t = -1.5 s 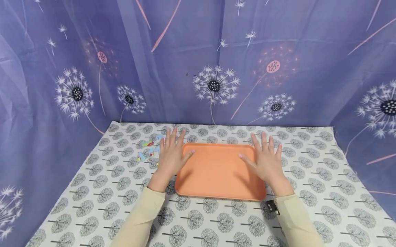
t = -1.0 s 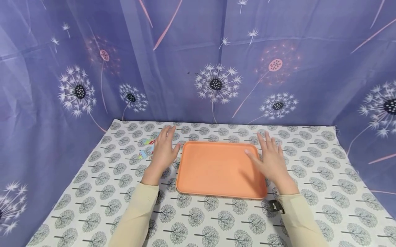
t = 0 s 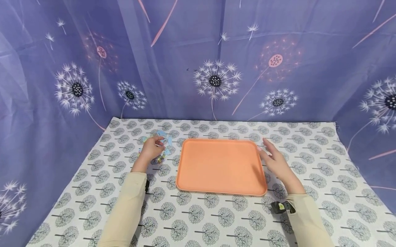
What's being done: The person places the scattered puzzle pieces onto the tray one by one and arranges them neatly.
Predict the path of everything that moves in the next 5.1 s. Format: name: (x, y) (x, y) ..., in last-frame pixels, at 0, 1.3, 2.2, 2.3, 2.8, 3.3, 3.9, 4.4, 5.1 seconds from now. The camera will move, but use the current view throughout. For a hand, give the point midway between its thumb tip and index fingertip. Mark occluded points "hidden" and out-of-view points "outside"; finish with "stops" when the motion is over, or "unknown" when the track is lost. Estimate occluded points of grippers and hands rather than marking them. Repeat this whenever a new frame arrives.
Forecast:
blue and yellow puzzle piece: (163, 156) (164, 155) (165, 156) (166, 156) (171, 151) (193, 141) (220, 140) (233, 142) (248, 147)
left hand: (166, 142) (167, 153) (170, 152) (170, 152) (174, 146) (195, 137) (221, 136) (234, 138) (248, 144)
right hand: (264, 142) (262, 159) stops

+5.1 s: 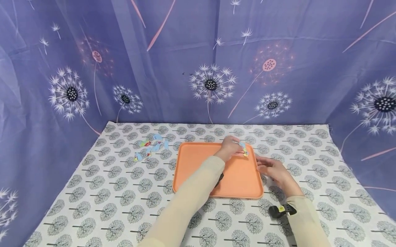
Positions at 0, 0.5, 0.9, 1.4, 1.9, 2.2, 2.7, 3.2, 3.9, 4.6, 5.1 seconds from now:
left hand: (244, 146) (244, 150) (243, 151) (243, 151) (237, 143) (224, 137) (196, 131) (172, 134) (167, 143) (169, 143) (169, 140)

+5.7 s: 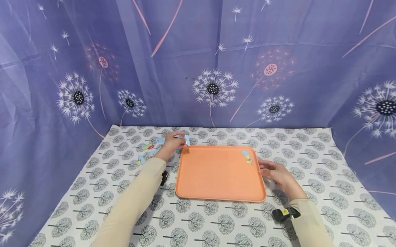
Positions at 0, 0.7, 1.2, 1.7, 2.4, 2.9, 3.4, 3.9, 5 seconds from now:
narrow light blue puzzle piece: (187, 140) (215, 141) (230, 146) (235, 153) (237, 157) stops
left hand: (187, 137) (215, 139) (231, 144) (236, 151) (237, 154) (237, 152) (222, 143) (193, 133) (160, 145)

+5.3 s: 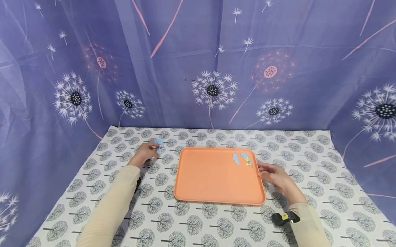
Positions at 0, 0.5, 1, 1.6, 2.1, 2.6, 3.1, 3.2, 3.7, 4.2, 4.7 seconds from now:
blue puzzle piece with purple tip: (158, 151) (158, 151) (159, 149) (172, 144) (194, 140) (213, 144) (221, 150) (222, 151) (226, 156) stops
left hand: (161, 150) (162, 150) (161, 146) (173, 140) (196, 137) (214, 142) (223, 147) (224, 149) (228, 153) (227, 156) (223, 158)

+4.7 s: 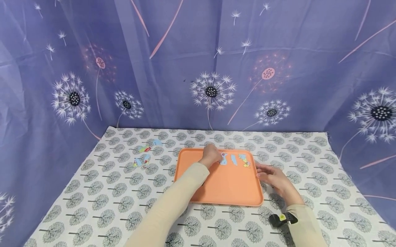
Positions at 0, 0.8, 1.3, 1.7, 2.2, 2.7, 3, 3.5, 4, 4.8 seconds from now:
blue puzzle piece with red and white pattern: (147, 159) (147, 159) (147, 159) (146, 159) (146, 158) (146, 157) (146, 158) (148, 158) (150, 158) (162, 153)
left hand: (222, 159) (216, 150) (183, 145) (162, 149) (150, 155) (148, 160) (149, 161) (150, 161) (151, 159) (164, 150)

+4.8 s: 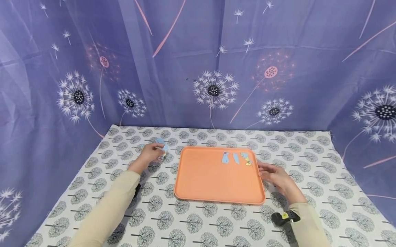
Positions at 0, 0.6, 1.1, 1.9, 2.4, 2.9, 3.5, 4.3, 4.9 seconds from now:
blue puzzle piece with red and white pattern: (165, 151) (191, 147) (205, 148) (215, 155) stops
left hand: (166, 149) (193, 145) (206, 147) (217, 154) (217, 157) (216, 158) (204, 147) (159, 143) (141, 155)

